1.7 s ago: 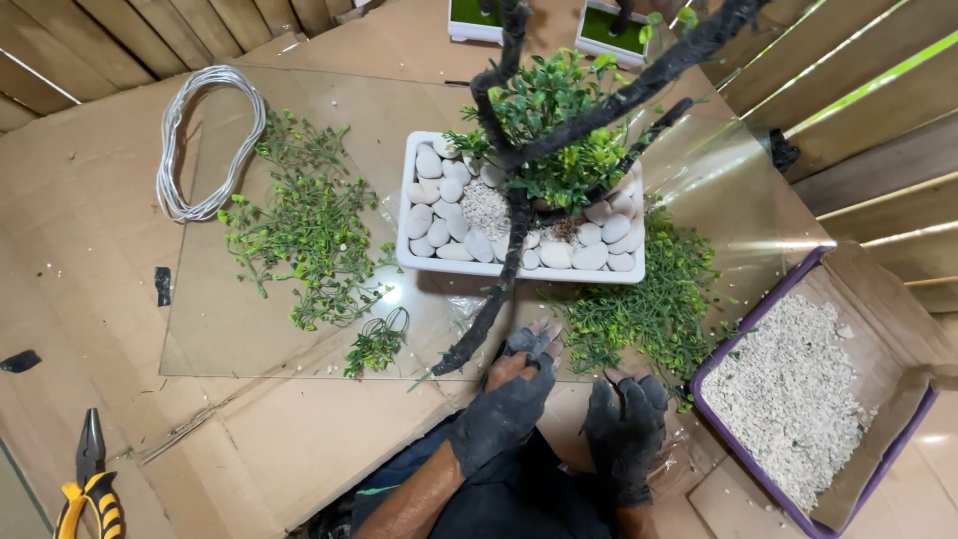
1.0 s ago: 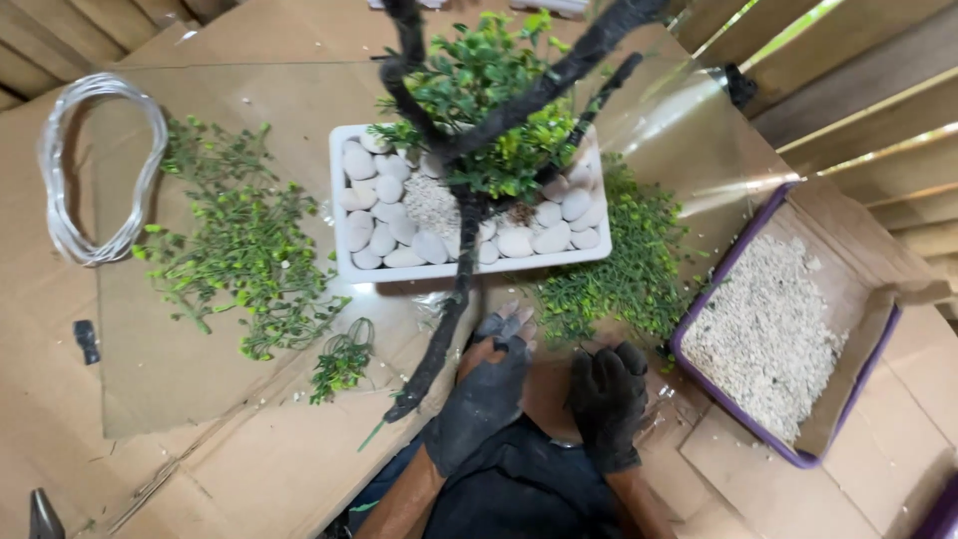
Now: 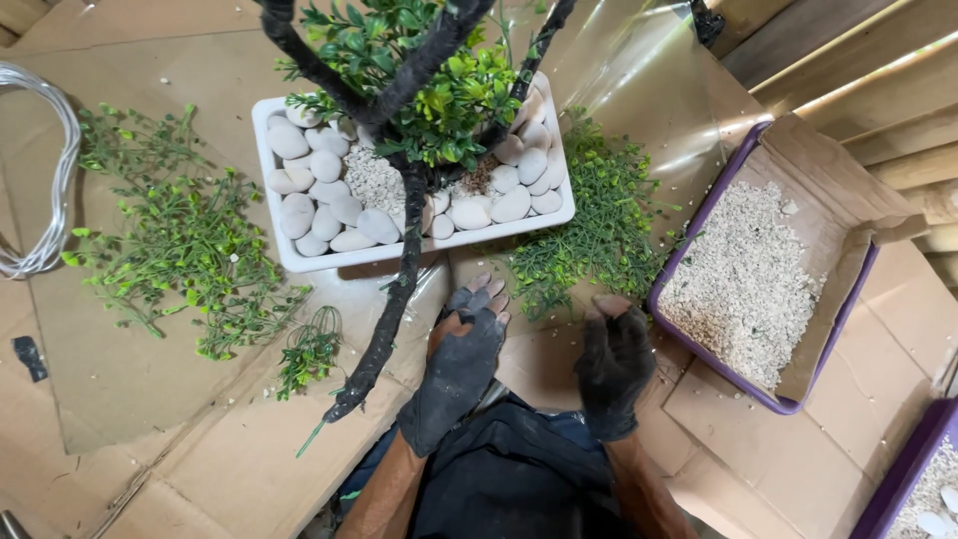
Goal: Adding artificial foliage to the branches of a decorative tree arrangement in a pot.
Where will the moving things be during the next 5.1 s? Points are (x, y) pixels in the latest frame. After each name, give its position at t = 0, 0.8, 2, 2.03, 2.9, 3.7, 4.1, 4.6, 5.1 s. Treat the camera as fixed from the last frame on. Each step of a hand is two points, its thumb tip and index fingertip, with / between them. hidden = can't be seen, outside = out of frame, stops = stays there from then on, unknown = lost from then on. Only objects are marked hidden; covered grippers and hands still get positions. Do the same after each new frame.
thin green artificial leaf sprig: hidden hidden (665, 258) (667, 258) (707, 289) (707, 253) (694, 211) (699, 209) (695, 224)
left hand: (516, 310)/(505, 287) (502, 313)/(493, 281) (602, 301)/(597, 257) (604, 297)/(592, 251) (575, 254)/(570, 236) (587, 320)/(588, 286) (583, 314)/(587, 281) (589, 321)/(601, 299) (561, 319)/(581, 302)
right hand: (593, 316)/(602, 316) (604, 266)/(614, 252) (647, 288)/(653, 273) (648, 290)/(654, 275) (698, 327)/(683, 298) (639, 320)/(633, 336) (611, 297)/(606, 305) (602, 295)/(603, 312) (630, 323)/(613, 318)

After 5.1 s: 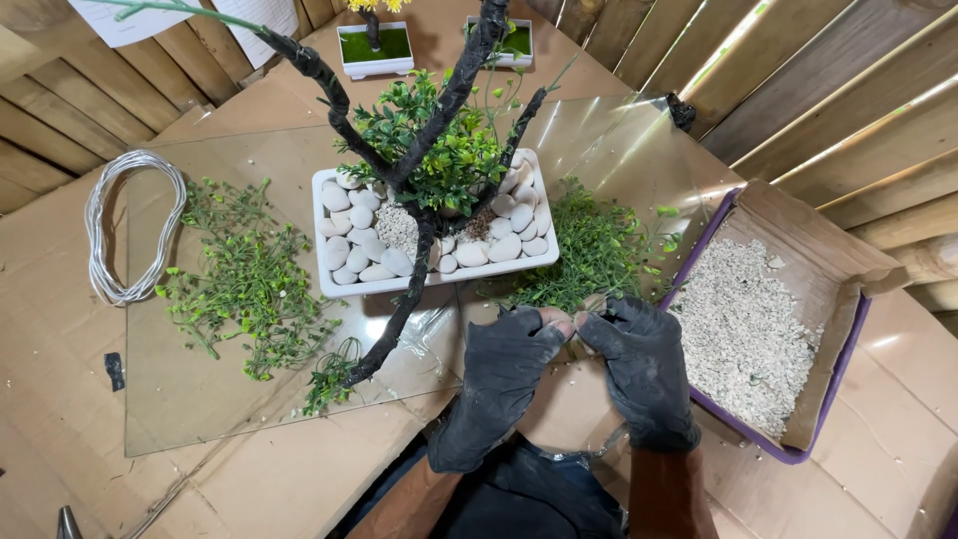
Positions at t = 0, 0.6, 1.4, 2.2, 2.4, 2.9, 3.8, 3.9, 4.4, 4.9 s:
thin green artificial leaf sprig: (650, 252) (647, 270) (620, 270) (638, 99) (592, 76) (545, 95) stops
left hand: (549, 341)/(565, 324) (552, 321)/(556, 312) (525, 312)/(517, 299) (549, 219)/(563, 198) (558, 198)/(563, 194) (555, 203)/(520, 150) (555, 210)/(520, 163) (554, 211)/(523, 165) (554, 209)/(516, 160) (552, 206)/(519, 157)
right hand: (594, 329)/(582, 327) (623, 342)/(582, 316) (554, 299)/(571, 319) (593, 147)/(592, 152) (563, 117)/(562, 121) (527, 115)/(541, 132) (521, 118)/(514, 124) (525, 118)/(513, 119) (524, 119)/(514, 121) (528, 127)/(527, 119)

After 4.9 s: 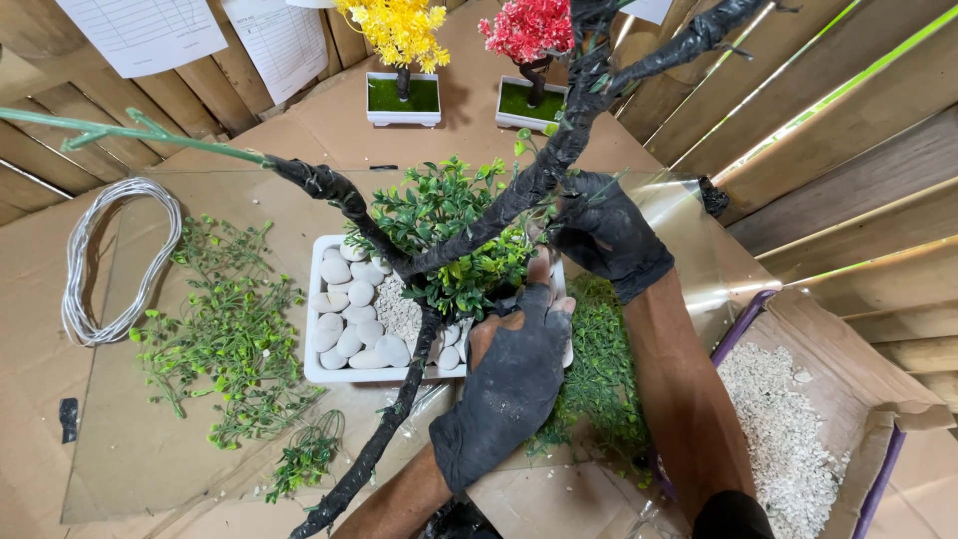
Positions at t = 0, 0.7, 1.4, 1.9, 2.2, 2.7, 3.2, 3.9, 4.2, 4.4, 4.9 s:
thin green artificial leaf sprig: (569, 189) (559, 181) (549, 171) (548, 164) (547, 163) (542, 152) (533, 180) stops
left hand: (569, 317)/(538, 260) (550, 306)/(540, 296) (562, 276)/(548, 311) (557, 287)/(540, 248) (563, 286)/(549, 268) (563, 286)/(556, 292) (578, 331)/(558, 327) (443, 410)/(468, 421) (487, 425)/(483, 425) (467, 428)/(480, 433) (470, 443)/(471, 415)
right hand: (552, 223)/(551, 213) (547, 211)/(539, 202) (536, 233)/(535, 206) (548, 235)/(540, 220) (536, 237)/(528, 218) (537, 241)/(529, 221) (580, 240)/(562, 236) (617, 411)/(622, 398) (569, 436)/(590, 417) (582, 424)/(596, 408) (668, 422)/(674, 444)

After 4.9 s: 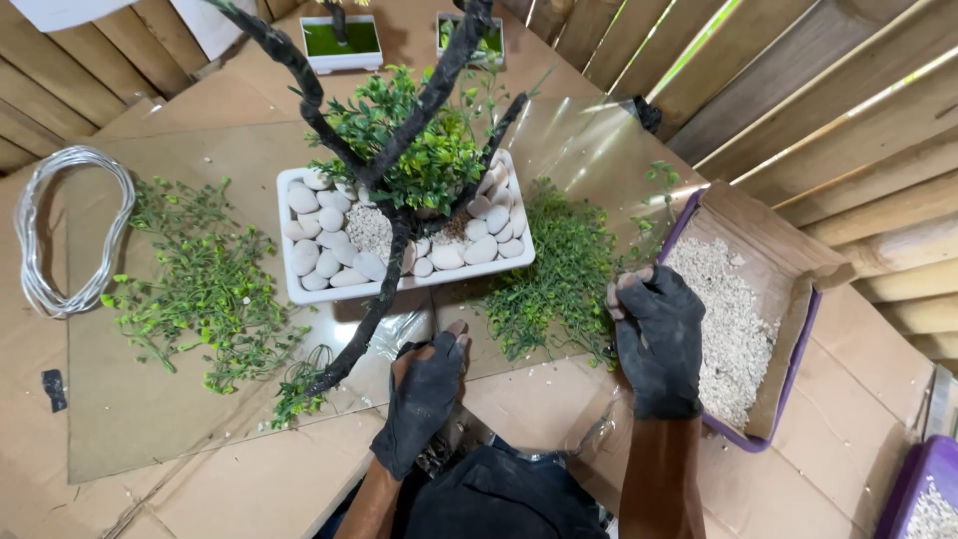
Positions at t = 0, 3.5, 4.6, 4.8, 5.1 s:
thin green artificial leaf sprig: (653, 222) (583, 98) (569, 104) stops
right hand: (622, 277)/(628, 293) (512, 97)/(508, 127) (512, 145)/(523, 117) (507, 149)/(516, 122) (532, 136)/(558, 117)

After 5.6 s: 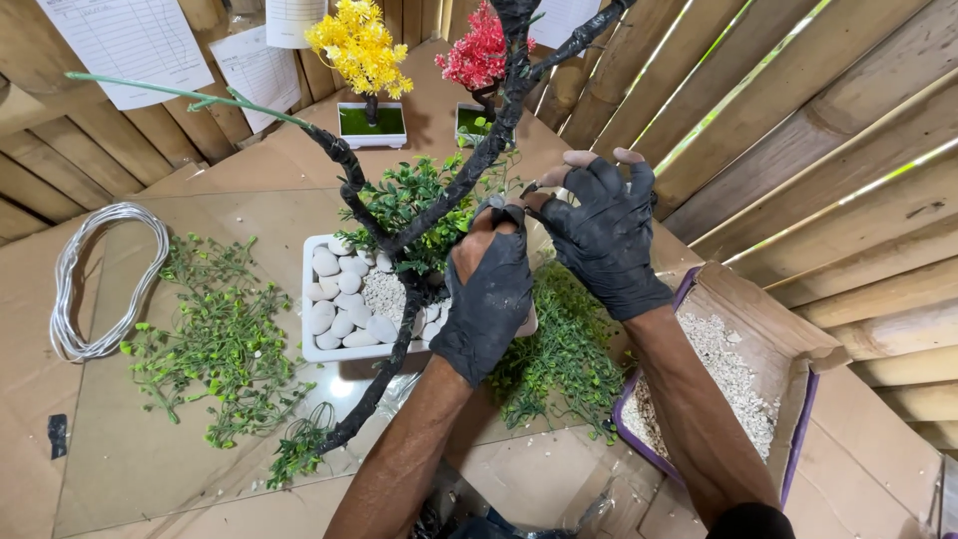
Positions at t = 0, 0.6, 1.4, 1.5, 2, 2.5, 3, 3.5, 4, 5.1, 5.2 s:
left hand: (529, 221)/(496, 198) (528, 227)/(500, 206) (526, 229)/(502, 212) (526, 230)/(503, 213) (529, 231)/(509, 216) (531, 229)/(513, 217) (534, 239)/(520, 218) (529, 217)/(509, 204) (531, 222)/(511, 207) (539, 231)/(518, 213) (540, 232)/(519, 214)
right hand: (536, 198)/(525, 189) (529, 205)/(535, 179) (542, 208)/(549, 202) (539, 206)/(546, 200) (535, 204)/(542, 200) (534, 209)/(535, 193) (538, 211)/(540, 192) (535, 216)/(536, 200) (532, 216)/(537, 205) (525, 212)/(536, 193) (527, 209)/(536, 196)

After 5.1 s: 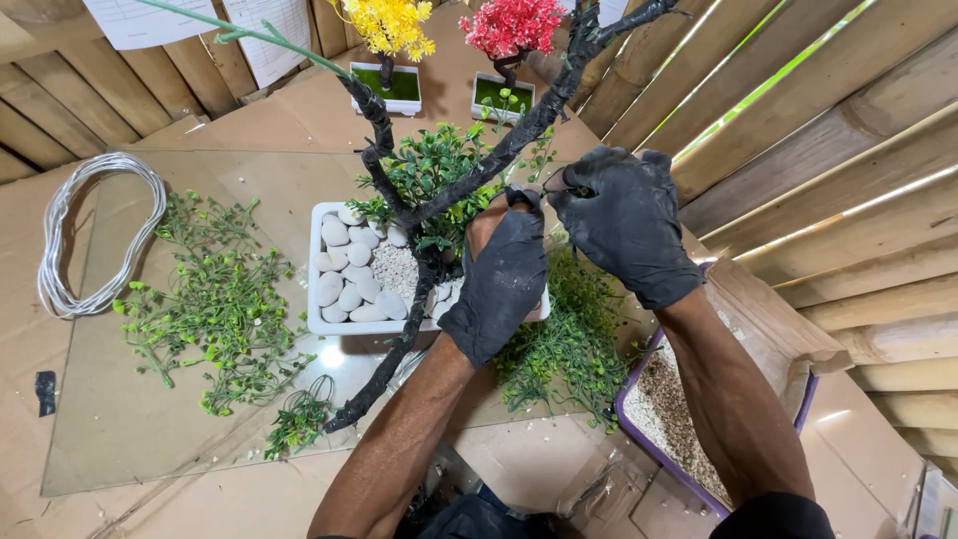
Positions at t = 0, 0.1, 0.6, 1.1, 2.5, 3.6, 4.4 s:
thin green artificial leaf sprig: (566, 189) (567, 188) (565, 190) (567, 190) (568, 201) (599, 202) (599, 202)
left hand: (555, 212)/(534, 193) (556, 214)/(535, 194) (558, 227)/(537, 203) (560, 234)/(540, 211) (554, 210)/(540, 198) (487, 393)/(481, 379) (476, 391)/(476, 382)
right hand: (545, 192)/(557, 172) (548, 189)/(558, 175) (551, 193)/(561, 175) (548, 190)/(560, 174) (544, 194)/(555, 168) (637, 357)/(652, 335) (566, 343)/(576, 321)

